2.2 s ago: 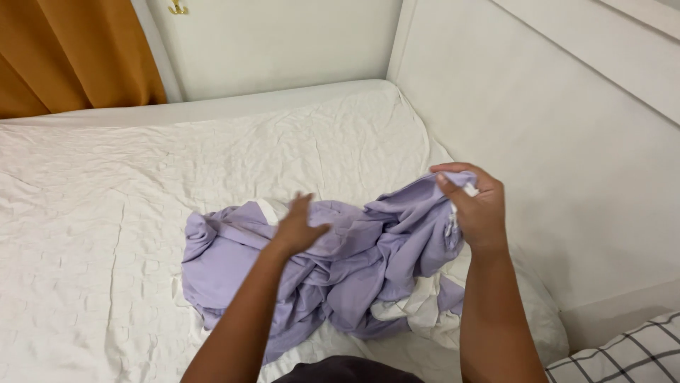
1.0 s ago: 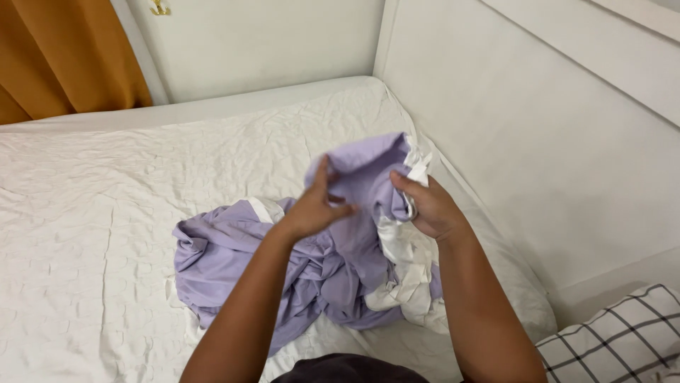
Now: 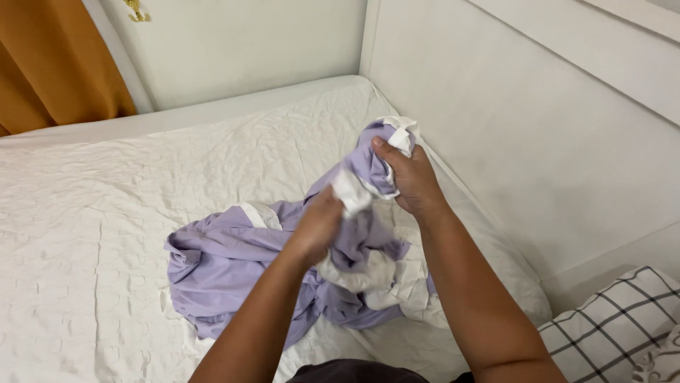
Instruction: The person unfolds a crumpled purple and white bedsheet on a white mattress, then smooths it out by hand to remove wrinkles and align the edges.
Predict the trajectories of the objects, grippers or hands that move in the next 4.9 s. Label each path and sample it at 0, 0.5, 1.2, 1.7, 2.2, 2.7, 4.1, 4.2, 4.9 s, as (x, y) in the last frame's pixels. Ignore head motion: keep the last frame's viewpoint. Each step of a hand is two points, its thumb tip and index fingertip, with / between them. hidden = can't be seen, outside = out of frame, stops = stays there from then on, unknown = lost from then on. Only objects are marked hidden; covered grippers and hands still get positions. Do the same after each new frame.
purple and white bedsheet: (324, 261) (324, 258) (328, 256) (307, 253) (309, 269) (301, 257) (307, 276) (307, 276) (311, 269)
left hand: (350, 197)/(361, 185) (358, 210)/(366, 181) (330, 279)/(319, 271) (229, 168)/(226, 166) (349, 221)/(351, 207) (293, 163)/(299, 144) (331, 187)/(328, 176) (327, 182)/(325, 171) (259, 190)/(260, 181)
right hand: (379, 141)/(374, 138) (381, 167)/(369, 153) (473, 130)/(476, 122) (382, 174)/(381, 163) (355, 206)/(355, 163) (348, 254)/(347, 235) (339, 203)/(336, 185) (339, 214)/(337, 207) (418, 190)/(410, 191)

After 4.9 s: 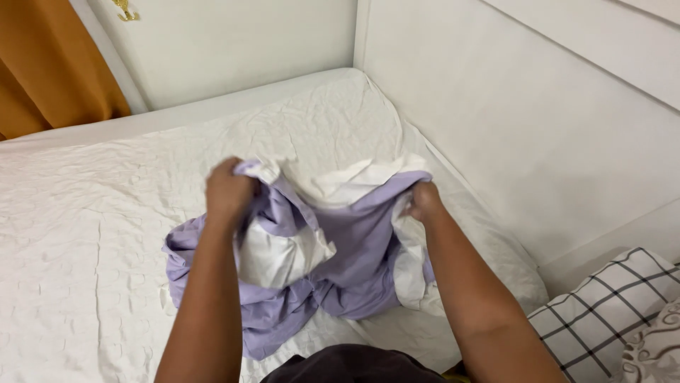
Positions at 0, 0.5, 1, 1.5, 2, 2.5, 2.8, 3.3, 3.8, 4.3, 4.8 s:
purple and white bedsheet: (308, 255) (306, 259) (299, 251) (295, 244) (299, 237) (309, 244) (314, 242) (310, 248) (280, 239) (281, 245) (298, 279)
left hand: (253, 180)/(253, 171) (348, 195)/(336, 163) (294, 157)/(300, 134) (257, 143)/(259, 116) (319, 195)/(305, 158) (322, 161)/(324, 141) (321, 159)/(321, 149) (326, 153)/(326, 147) (276, 142)/(281, 143) (286, 179)/(266, 158) (303, 244)/(313, 233)
right hand: (412, 175)/(405, 177) (335, 175)/(339, 150) (335, 216)/(341, 197) (379, 211)/(380, 213) (357, 139)/(354, 122) (342, 151)/(335, 140) (334, 171)/(329, 131) (338, 191)/(346, 182) (359, 192)/(355, 181) (335, 151)/(319, 148) (315, 258)/(300, 225)

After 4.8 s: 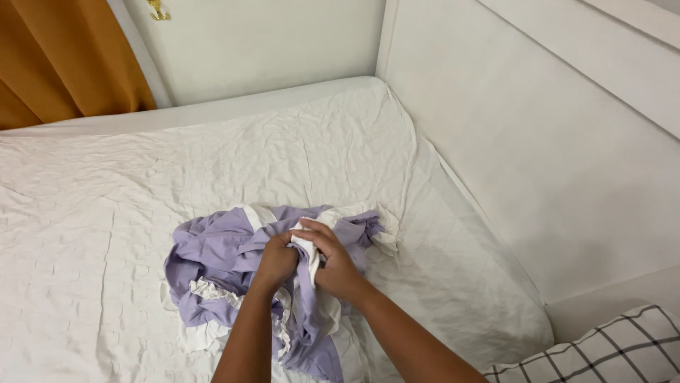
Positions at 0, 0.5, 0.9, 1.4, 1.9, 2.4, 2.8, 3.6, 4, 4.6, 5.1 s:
purple and white bedsheet: (287, 287) (289, 286) (277, 270) (267, 232) (274, 228) (308, 205) (311, 220) (287, 243) (303, 245) (279, 214) (251, 254)
left hand: (297, 251)/(308, 241) (312, 223)/(310, 208) (280, 198)/(272, 184) (153, 168)/(161, 163) (247, 74)/(276, 68) (326, 236)/(290, 190) (230, 154)/(236, 150) (333, 176)/(347, 158) (324, 201)/(297, 159) (199, 158)/(152, 148) (324, 223)/(326, 214)
right hand: (304, 268)/(291, 234) (334, 229)/(329, 218) (349, 170)/(340, 170) (424, 132)/(419, 126) (296, 201)/(314, 156) (384, 116)/(371, 114) (429, 130)/(417, 124) (329, 167)/(323, 155) (334, 153)/(328, 157) (390, 154)/(390, 153) (329, 219)/(327, 183)

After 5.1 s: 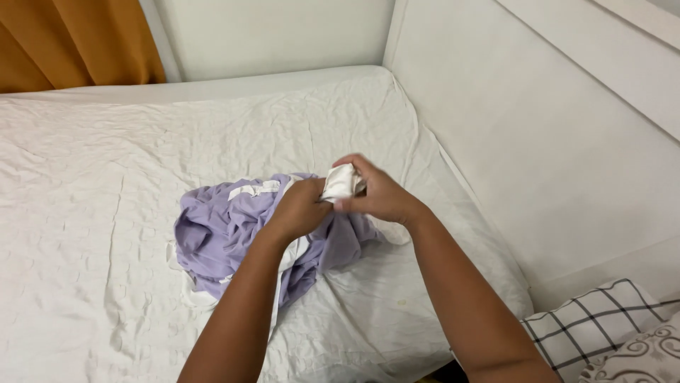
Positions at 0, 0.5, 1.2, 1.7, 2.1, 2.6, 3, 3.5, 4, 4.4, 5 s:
purple and white bedsheet: (260, 229) (280, 216) (265, 169) (308, 227) (325, 229) (348, 230) (317, 210) (302, 205) (314, 207) (316, 206) (250, 148)
left hand: (331, 204)/(333, 196) (260, 157)/(266, 159) (122, 54)/(147, 50) (352, 185)/(350, 160) (372, 181)/(367, 147) (351, 207)/(347, 195) (295, 141)/(290, 134) (334, 112)/(336, 91) (328, 204)/(325, 175) (325, 205)/(315, 206) (165, 132)/(156, 127)
right hand: (338, 199)/(338, 164) (356, 230)/(359, 227) (443, 69)/(435, 66) (413, 104)/(389, 106) (423, 112)/(404, 121) (549, 92)/(511, 101) (442, 126)/(439, 94) (358, 117)/(356, 86) (390, 93)/(400, 67) (406, 86)/(415, 62) (407, 101)/(417, 80)

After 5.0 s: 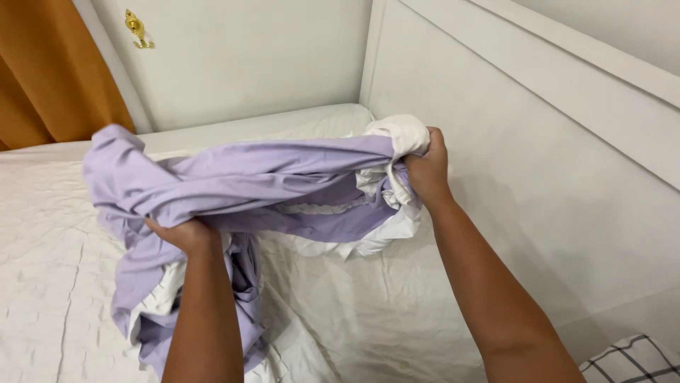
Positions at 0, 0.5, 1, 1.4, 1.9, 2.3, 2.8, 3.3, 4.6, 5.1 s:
purple and white bedsheet: (250, 207) (286, 235) (311, 244) (304, 249) (313, 249) (310, 250) (318, 230) (315, 239) (323, 220) (339, 216)
left hand: (161, 196)/(152, 190) (266, 206)/(246, 201) (371, 187)/(356, 134) (332, 169)/(335, 162) (317, 184)/(312, 169) (335, 205)/(339, 204) (314, 168)/(321, 163) (310, 170)/(319, 170) (273, 172)/(273, 179) (305, 158)/(308, 161)
right hand: (405, 152)/(413, 132) (385, 165)/(388, 139) (386, 170)/(376, 148) (404, 173)/(390, 137) (468, 201)/(449, 152) (472, 188)/(465, 162) (470, 173)/(459, 151) (451, 178)/(439, 166) (419, 163)/(413, 157) (408, 164)/(408, 155)

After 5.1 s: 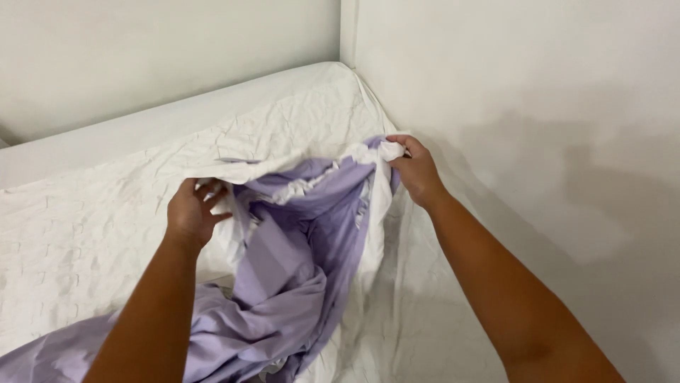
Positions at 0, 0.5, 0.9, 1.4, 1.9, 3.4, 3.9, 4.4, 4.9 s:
purple and white bedsheet: (276, 271) (310, 219) (310, 227) (304, 224) (292, 215) (299, 202) stops
left hand: (198, 178)/(213, 175) (300, 237)/(264, 202) (286, 234)/(258, 202) (244, 222)/(226, 216) (210, 189)/(208, 188) (286, 180)/(275, 164) stops
right hand: (388, 162)/(386, 144) (356, 184)/(376, 153) (353, 194)/(372, 164) (346, 192)/(366, 157) (347, 189)/(368, 156) (348, 182)/(368, 154) (350, 171)/(369, 155) (352, 170)/(366, 160) (353, 171)/(366, 162)

